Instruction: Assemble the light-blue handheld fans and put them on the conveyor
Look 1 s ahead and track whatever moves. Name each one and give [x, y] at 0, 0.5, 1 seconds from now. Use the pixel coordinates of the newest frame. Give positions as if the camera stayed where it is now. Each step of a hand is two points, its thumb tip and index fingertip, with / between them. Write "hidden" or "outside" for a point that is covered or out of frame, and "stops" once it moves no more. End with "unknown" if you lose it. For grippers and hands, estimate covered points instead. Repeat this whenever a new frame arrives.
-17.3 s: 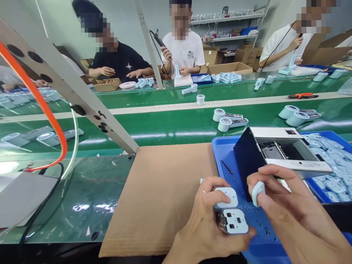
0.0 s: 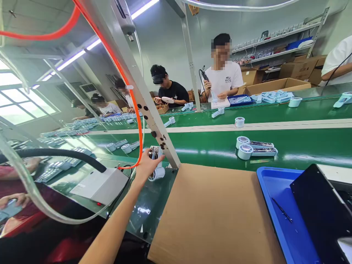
pair of light-blue fan bodies: [156, 163] [169, 193] outside
left hand: [160, 153]/[154, 150] [181, 187]/[168, 169] outside/[289, 238]

